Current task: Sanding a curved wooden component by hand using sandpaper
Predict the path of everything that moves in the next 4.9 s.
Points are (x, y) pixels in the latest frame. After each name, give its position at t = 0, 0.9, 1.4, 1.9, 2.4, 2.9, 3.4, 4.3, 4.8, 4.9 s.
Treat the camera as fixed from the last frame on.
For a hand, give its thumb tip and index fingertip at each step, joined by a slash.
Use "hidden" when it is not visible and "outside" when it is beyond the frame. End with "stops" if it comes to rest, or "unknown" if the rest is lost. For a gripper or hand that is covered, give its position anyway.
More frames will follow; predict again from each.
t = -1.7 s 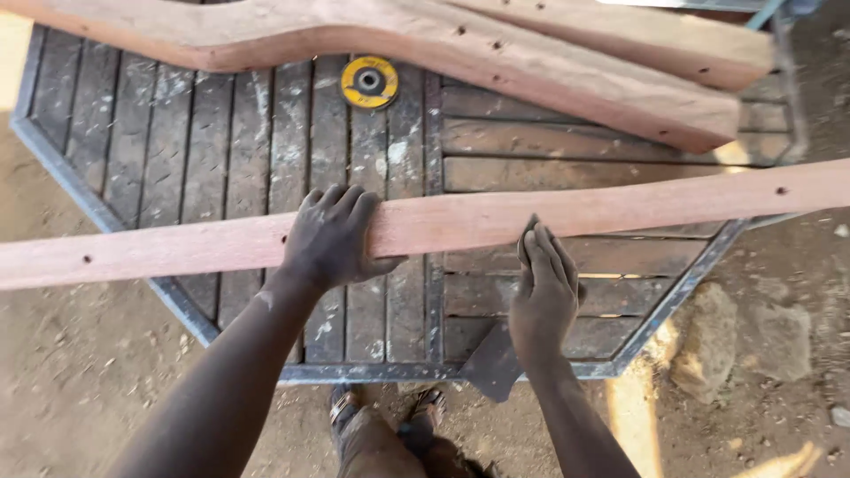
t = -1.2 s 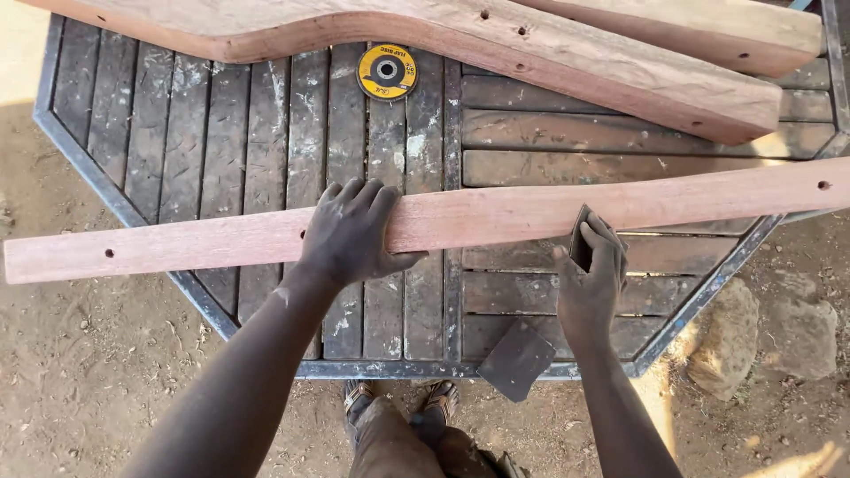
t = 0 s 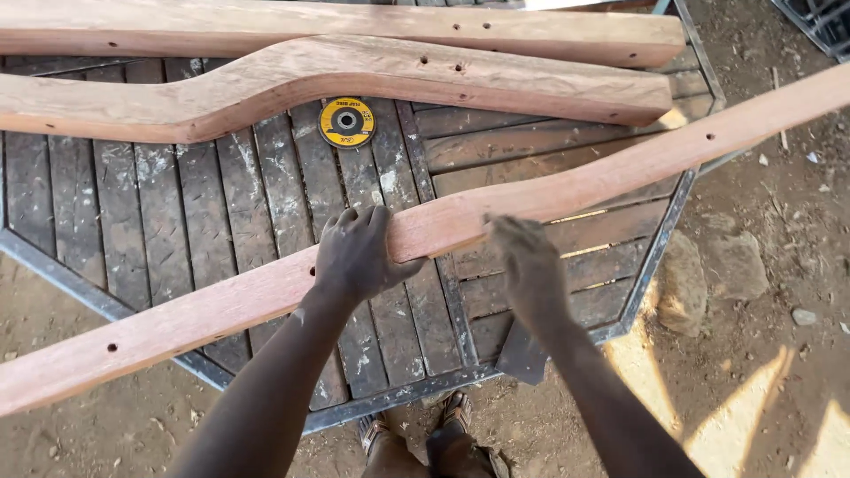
long curved pinkish wooden rail: (515, 207) (502, 204) (498, 209) (493, 202) (524, 213) (518, 208) (524, 207) stops
dark folded sandpaper piece: (515, 234) (514, 237) (499, 240) (479, 223) (498, 210) (677, 156) (804, 125) (636, 204) (638, 192) (603, 198)
left hand: (399, 274)/(385, 231) (399, 268)/(386, 230) (421, 270)/(387, 230) (423, 269)/(388, 230) (427, 272)/(394, 229) (470, 254)/(438, 204) (516, 233)/(487, 194) (515, 236)/(490, 200) (520, 234)/(487, 195) (520, 234)/(487, 193)
right hand: (507, 254)/(493, 230) (510, 252)/(495, 234) (489, 248)/(478, 232) (452, 245)/(445, 223) (478, 243)/(467, 224) (636, 169)/(627, 153) (735, 127)/(731, 120) (630, 213)/(617, 193) (609, 208)/(602, 188) (569, 225)/(561, 207)

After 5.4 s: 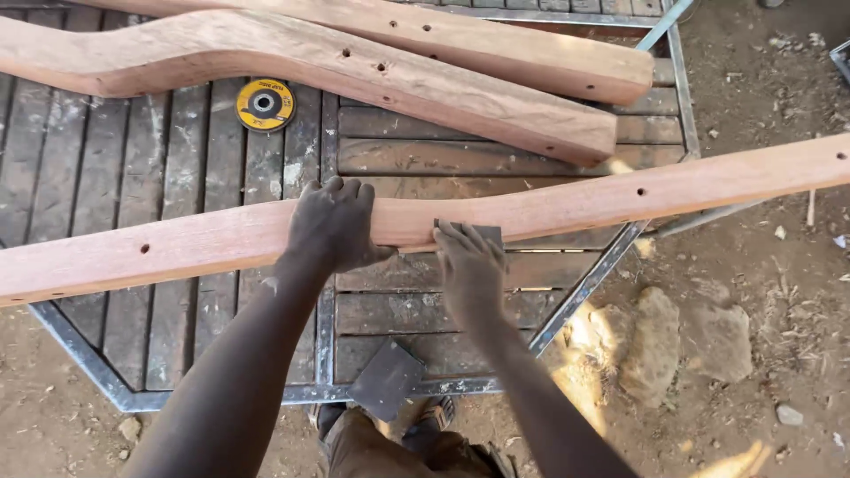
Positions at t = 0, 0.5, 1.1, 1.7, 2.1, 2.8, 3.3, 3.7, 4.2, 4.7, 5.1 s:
dark folded sandpaper piece: (478, 239) (545, 212) (526, 206) (521, 202) (529, 200) (421, 216) (413, 222) (411, 223) (752, 153) (453, 209) (557, 195)
left hand: (388, 254)/(358, 199) (391, 252)/(361, 199) (388, 250)/(361, 199) (388, 249)/(361, 200) (387, 250)/(363, 200) (381, 247)/(364, 202) (364, 225)/(381, 198) (377, 231)/(383, 196) (400, 238)/(370, 205) (382, 259)/(372, 198) (385, 255)/(370, 198)
right hand: (436, 250)/(431, 234) (573, 199)/(593, 181) (507, 253)/(493, 211) (539, 237)/(518, 207) (560, 198)/(549, 182) (426, 197)/(436, 175) (398, 269)/(387, 219) (419, 224)/(410, 203) (701, 159)/(708, 141) (433, 232)/(434, 208) (539, 189)/(529, 171)

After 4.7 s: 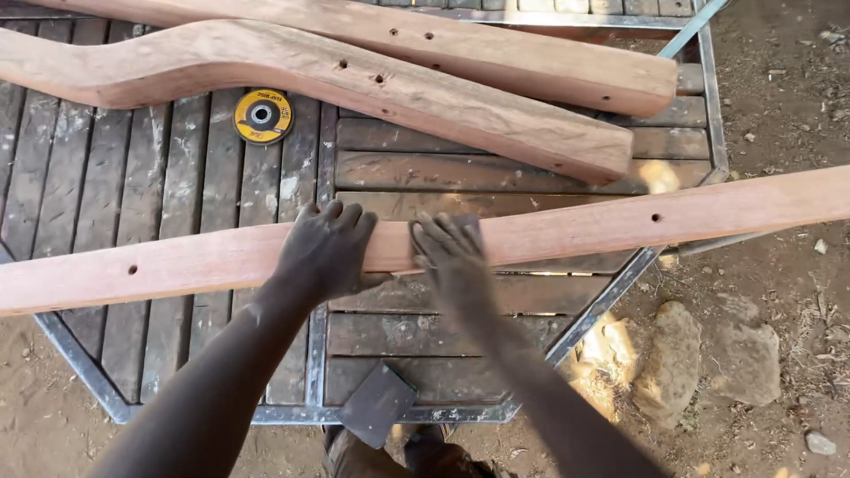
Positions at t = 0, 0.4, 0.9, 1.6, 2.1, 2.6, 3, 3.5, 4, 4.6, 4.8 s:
dark folded sandpaper piece: (454, 234) (565, 222) (831, 231) (536, 257) (498, 263) (517, 253) (511, 275) (480, 278) (466, 290) (490, 277) (494, 272)
right hand: (433, 258)/(434, 233) (546, 216)/(536, 195) (757, 219)/(754, 198) (537, 274)/(534, 259) (469, 284)/(466, 258) (475, 286)/(469, 264) (473, 289)/(472, 271) (464, 293)/(465, 278) (461, 324)/(467, 274) (485, 309)/(500, 260) (492, 302)/(514, 251)

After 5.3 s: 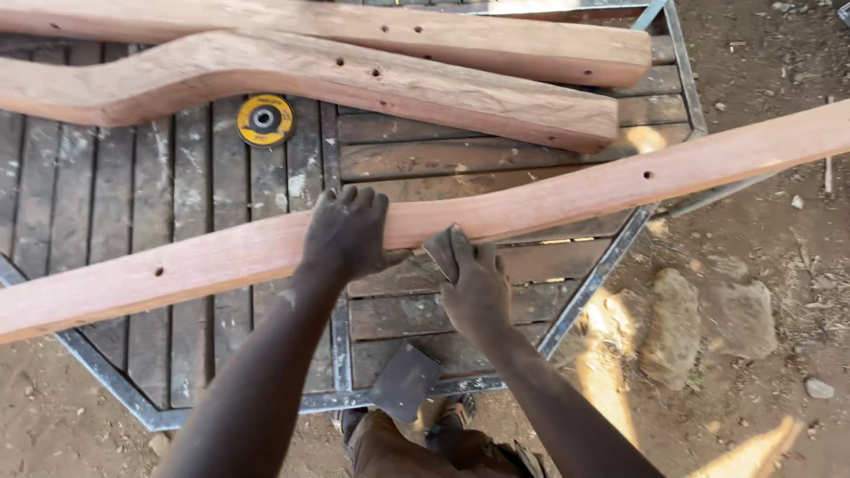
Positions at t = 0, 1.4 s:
dark folded sandpaper piece: (445, 251) (463, 259)
right hand: (458, 283)/(462, 233) (473, 288)/(480, 230)

